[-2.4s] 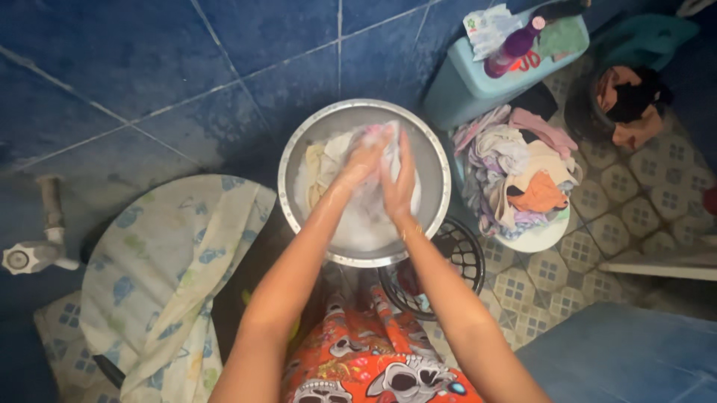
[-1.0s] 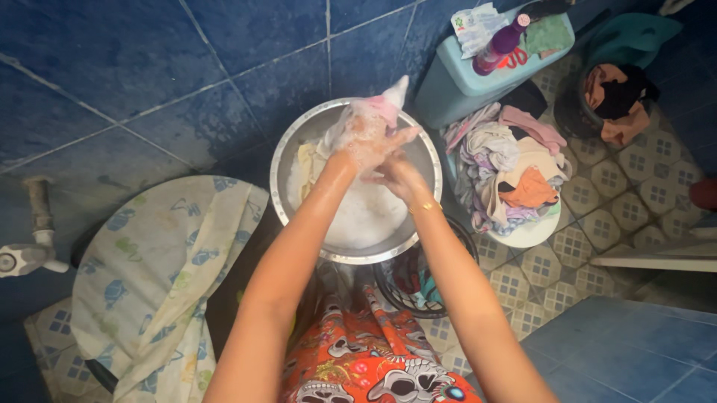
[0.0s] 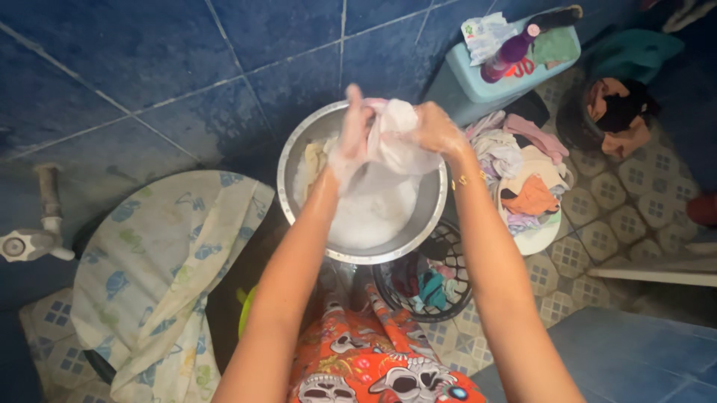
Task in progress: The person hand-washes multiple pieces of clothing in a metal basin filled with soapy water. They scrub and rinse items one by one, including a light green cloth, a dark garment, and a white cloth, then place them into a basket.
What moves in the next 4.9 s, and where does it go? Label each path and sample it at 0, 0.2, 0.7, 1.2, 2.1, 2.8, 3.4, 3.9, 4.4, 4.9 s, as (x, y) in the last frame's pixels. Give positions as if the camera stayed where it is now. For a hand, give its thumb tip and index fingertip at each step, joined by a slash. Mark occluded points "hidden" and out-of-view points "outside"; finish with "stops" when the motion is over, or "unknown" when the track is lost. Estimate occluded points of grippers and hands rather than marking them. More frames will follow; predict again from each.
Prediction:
white cloth with pink trim: (398, 137) (407, 127) (394, 110) (407, 119) (388, 131) (384, 140) (378, 153) (396, 168) (384, 154) (467, 227)
left hand: (361, 100)/(392, 104) (367, 170)/(372, 147) (403, 88)/(397, 51) (383, 113)/(358, 68) (343, 136)/(370, 132) (360, 108)/(385, 108) (403, 137)/(401, 146) (417, 161)/(404, 147) (392, 123)/(393, 124) (383, 128)/(380, 128)
right hand: (397, 118)/(394, 117) (425, 95)/(423, 81) (404, 90)/(403, 86) (434, 118)/(428, 97) (403, 129)/(402, 117) (414, 125)/(401, 122) (377, 175)/(379, 161) (355, 192)/(352, 182) (388, 164)/(388, 156) (450, 199)/(447, 180)

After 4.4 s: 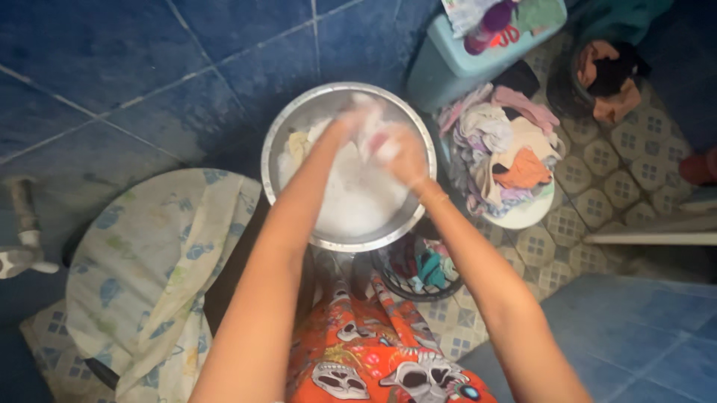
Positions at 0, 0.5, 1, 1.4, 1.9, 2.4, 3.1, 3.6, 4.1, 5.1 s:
white cloth with pink trim: (374, 132) (467, 175) (436, 164) stops
pale yellow cloth: (297, 146) (297, 146) (297, 146) (350, 107) (363, 107) (351, 128) (378, 93) (356, 107) (372, 124) (352, 108)
left hand: (380, 103)/(382, 105) (372, 109)/(369, 109) (330, 153)/(317, 161) (367, 140)/(358, 132) (366, 136)/(367, 139) (350, 169)/(349, 170) (387, 104)/(386, 102) (361, 114)/(361, 109) (341, 118)/(346, 116) (359, 105)/(364, 105)
right hand: (379, 143)/(379, 135) (445, 174)/(441, 156) (391, 160)/(398, 161) (383, 137)/(381, 135) (362, 115)/(370, 120) (375, 169)/(386, 162) (393, 131)/(393, 113) (381, 118)/(363, 107) (345, 124)/(353, 130) (366, 114)/(368, 117)

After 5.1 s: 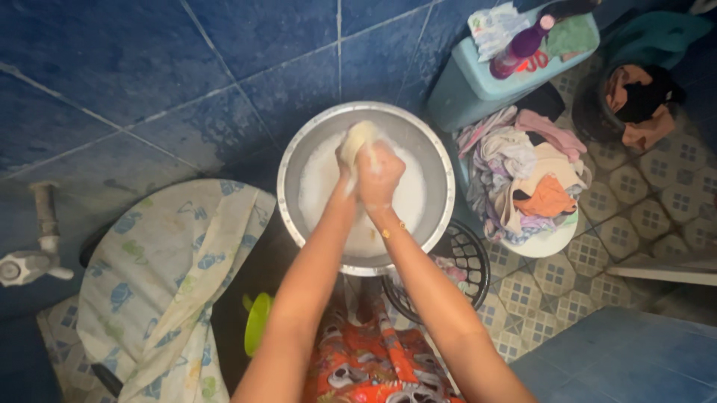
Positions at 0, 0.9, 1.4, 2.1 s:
pale yellow cloth: (360, 148) (390, 123) (394, 153) (356, 141)
left hand: (371, 129)/(377, 127) (372, 94)/(390, 91) (402, 116)/(407, 121) (359, 113)/(367, 119)
right hand: (377, 138)/(379, 140) (396, 146)/(386, 140) (398, 115)/(396, 125) (382, 117)/(377, 117)

